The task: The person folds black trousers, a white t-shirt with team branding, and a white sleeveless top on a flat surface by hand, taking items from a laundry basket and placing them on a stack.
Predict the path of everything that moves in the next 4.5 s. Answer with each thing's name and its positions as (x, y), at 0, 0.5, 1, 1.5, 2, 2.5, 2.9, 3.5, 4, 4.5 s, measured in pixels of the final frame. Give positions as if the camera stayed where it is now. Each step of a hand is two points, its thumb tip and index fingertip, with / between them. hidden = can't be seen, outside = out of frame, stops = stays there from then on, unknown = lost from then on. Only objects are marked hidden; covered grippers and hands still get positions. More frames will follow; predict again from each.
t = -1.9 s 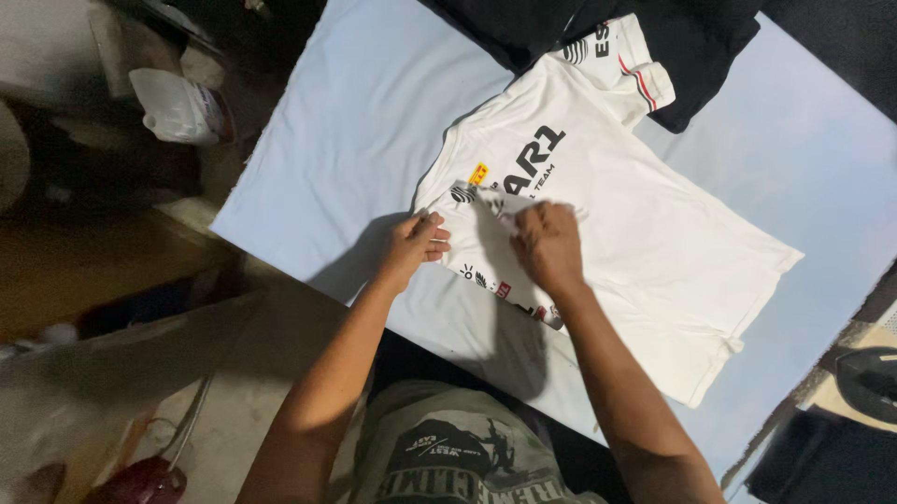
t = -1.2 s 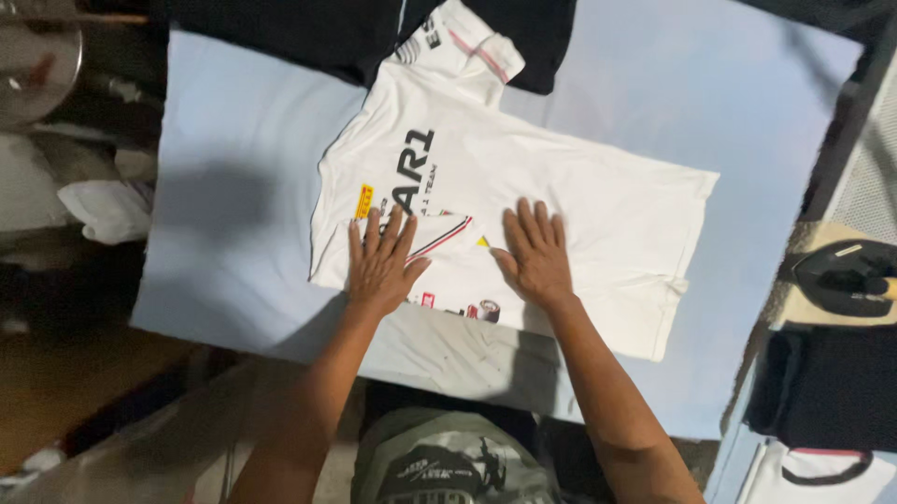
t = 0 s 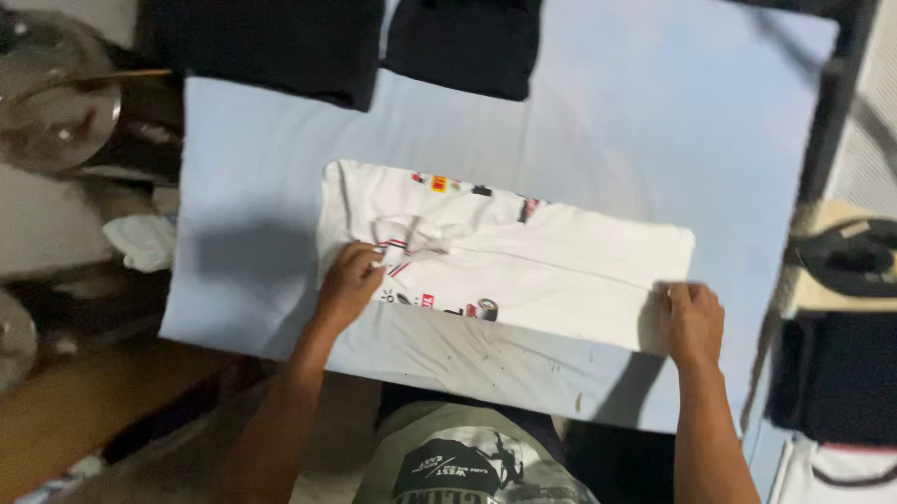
white Ferrari team t-shirt: (505, 259) (494, 259) (511, 247) (517, 255) (499, 259) (491, 266) (440, 309) (426, 322) (436, 316) (432, 310)
left hand: (383, 266)/(380, 254) (338, 199)/(339, 198) (371, 146)/(370, 165) (334, 144)/(336, 157) (383, 174)/(377, 160) (354, 174)/(341, 155) (291, 313)/(291, 312) (319, 333)/(318, 328) (334, 346)/(326, 329) (328, 336)/(319, 333)
right hand: (675, 296)/(673, 288) (532, 230)/(528, 218) (421, 218)/(419, 179) (584, 221)/(589, 199) (672, 237)/(680, 229) (675, 259)/(687, 246) (424, 275)/(418, 265) (341, 300)/(340, 294) (338, 294)/(338, 289) (337, 296)/(333, 288)

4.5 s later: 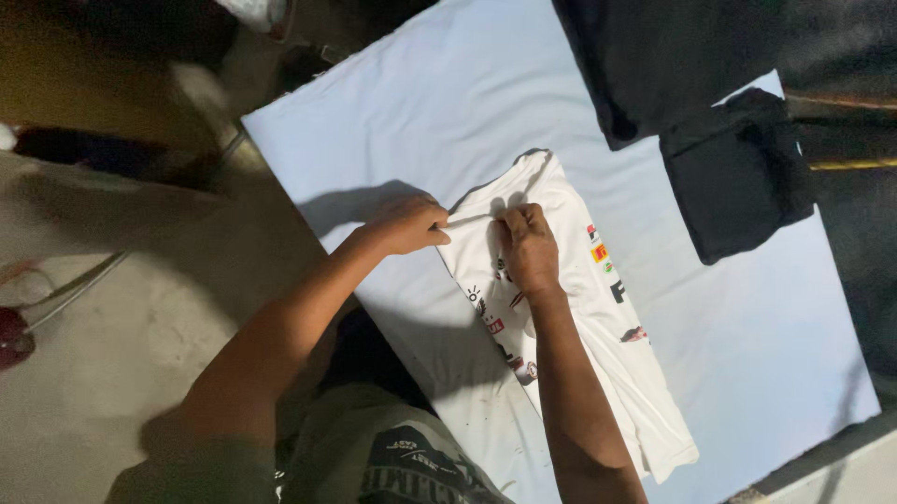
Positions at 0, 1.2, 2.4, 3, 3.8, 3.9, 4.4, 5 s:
white Ferrari team t-shirt: (568, 311) (637, 323) (575, 290) (581, 300) (565, 228) (573, 231) (586, 235) (580, 236)
left hand: (448, 243)/(437, 231) (572, 224)/(586, 197) (605, 427)/(621, 424) (599, 413)/(603, 399) (473, 208)/(470, 215) (479, 209)/(470, 212) (521, 211)/(514, 198) (507, 334)/(526, 324)
right hand: (501, 225)/(506, 215) (592, 280)/(613, 267) (708, 431)/(737, 431) (732, 394)/(760, 372) (590, 241)/(625, 223) (601, 220)/(631, 202) (620, 155)/(635, 161) (631, 346)/(645, 334)

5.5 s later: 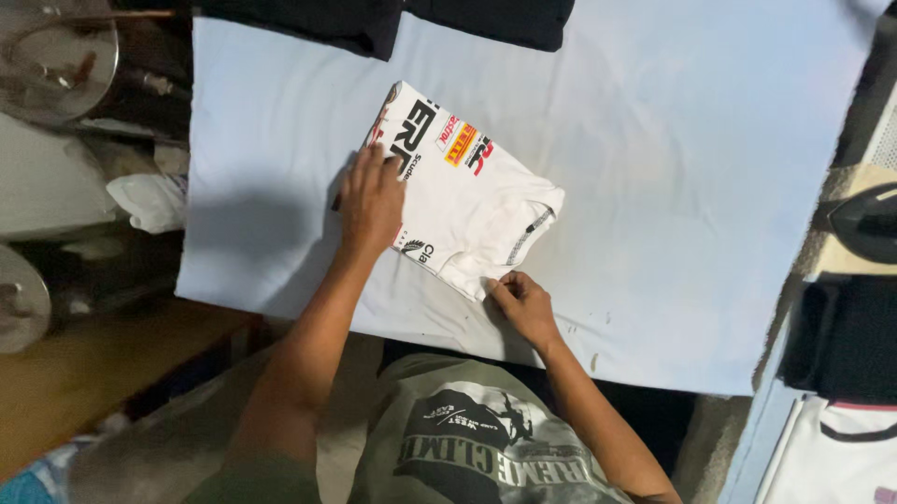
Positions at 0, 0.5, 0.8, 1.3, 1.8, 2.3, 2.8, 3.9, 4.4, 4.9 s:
white Ferrari team t-shirt: (451, 193) (505, 221) (577, 276) (608, 293) (608, 301) (610, 305) (599, 303) (601, 295) (598, 295) (590, 281)
left hand: (407, 189)/(397, 164) (437, 227)/(433, 229) (523, 360)/(513, 363) (658, 210)/(661, 191) (654, 209)/(650, 199) (659, 219)/(651, 213) (648, 200)/(632, 197) (605, 373)/(643, 342) (607, 374)/(644, 340) (611, 267)/(632, 220)
right hand: (493, 284)/(499, 290) (558, 288)/(556, 282) (690, 304)/(693, 299) (686, 301)/(696, 294) (697, 306)/(702, 303) (696, 305)/(698, 309) (717, 304)/(710, 306) (694, 316)/(691, 317) (696, 306)/(690, 309) (635, 289)/(675, 275)

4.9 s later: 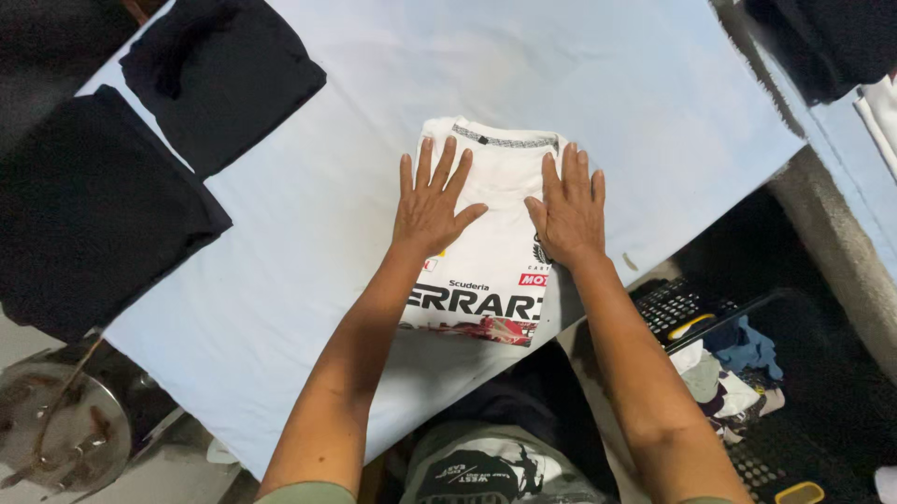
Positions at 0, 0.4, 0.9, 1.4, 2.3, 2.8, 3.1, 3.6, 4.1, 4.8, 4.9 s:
white Ferrari team t-shirt: (479, 235) (536, 240) (529, 248) (554, 266) (668, 313) outside outside outside outside outside outside
left hand: (484, 207)/(464, 151) (460, 281)/(450, 236) (440, 286)/(412, 267) (509, 345)/(498, 344) (499, 225)/(478, 208) (783, 251)/(774, 224) outside outside outside outside outside
right hand: (526, 203)/(551, 155) (461, 324)/(470, 277) (520, 299)/(531, 286) (622, 275)/(619, 275) (612, 311)/(611, 290) (864, 344)/(874, 323) outside outside outside outside outside

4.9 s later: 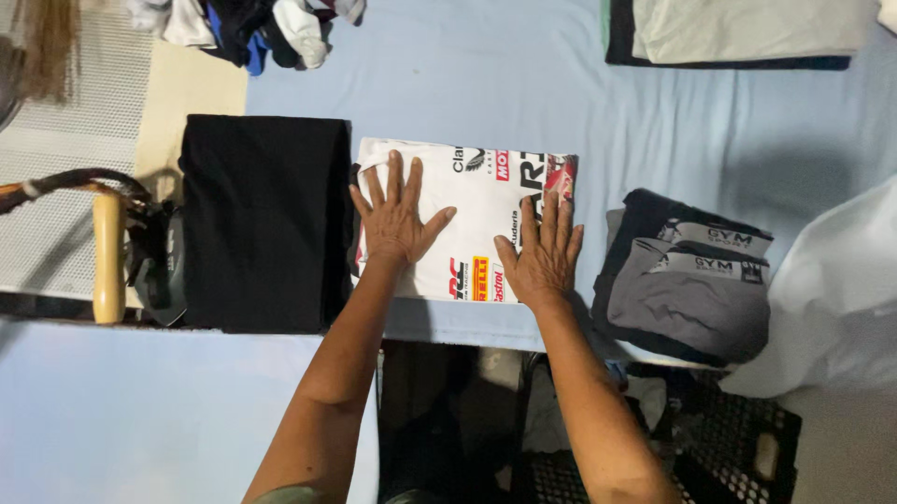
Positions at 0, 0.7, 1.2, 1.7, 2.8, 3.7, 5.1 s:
white Ferrari team t-shirt: (467, 221) (460, 207) (469, 221) (440, 258) (570, 385) stops
white sleeveless top: (544, 417) (544, 417) (544, 417) (544, 417) (544, 417) (733, 476) (645, 499)
left hand: (456, 211)/(414, 160) (378, 149)/(367, 136) (376, 152)/(365, 145) (496, 286)/(475, 228) outside/(543, 500) outside/(603, 477) (553, 457)/(564, 435)
right hand: (496, 240)/(530, 198) (509, 271)/(543, 232) (509, 284)/(543, 246) (500, 293)/(515, 258) (601, 424)/(609, 417) (805, 490)/(787, 479) (753, 474)/(735, 450)

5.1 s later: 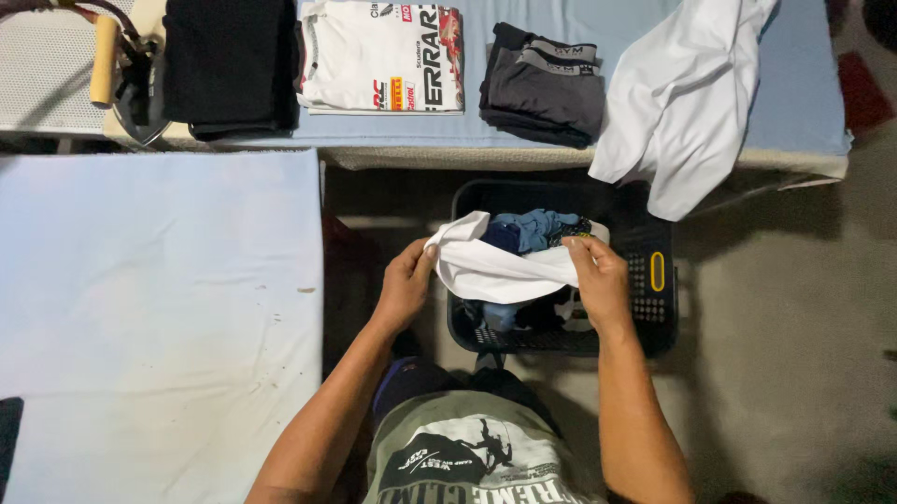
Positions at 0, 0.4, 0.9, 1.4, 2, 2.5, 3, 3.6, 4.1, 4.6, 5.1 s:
white sleeveless top: (502, 266) (522, 270) (560, 318) (546, 310) (492, 311) (522, 275) (539, 264) (620, 280) (598, 281) (594, 277) (624, 297)
left hand: (436, 247)/(446, 242) (511, 262)/(522, 257) (531, 304)/(533, 297) (508, 294)/(507, 298) (467, 258)/(474, 281) (494, 217)/(494, 243) (570, 275)/(564, 271) (649, 317)/(625, 297) (649, 278)/(637, 273) (695, 385)/(680, 377) (551, 257)/(567, 272)
right hand: (570, 243)/(562, 241) (568, 287)/(559, 276) (603, 276)/(594, 273) (576, 297)/(596, 252) (534, 277)/(532, 269) (577, 255)/(572, 242) (569, 295)/(581, 300) (594, 252)/(594, 251) (602, 258)/(602, 251) (573, 277)/(578, 260) (567, 265)/(568, 236)

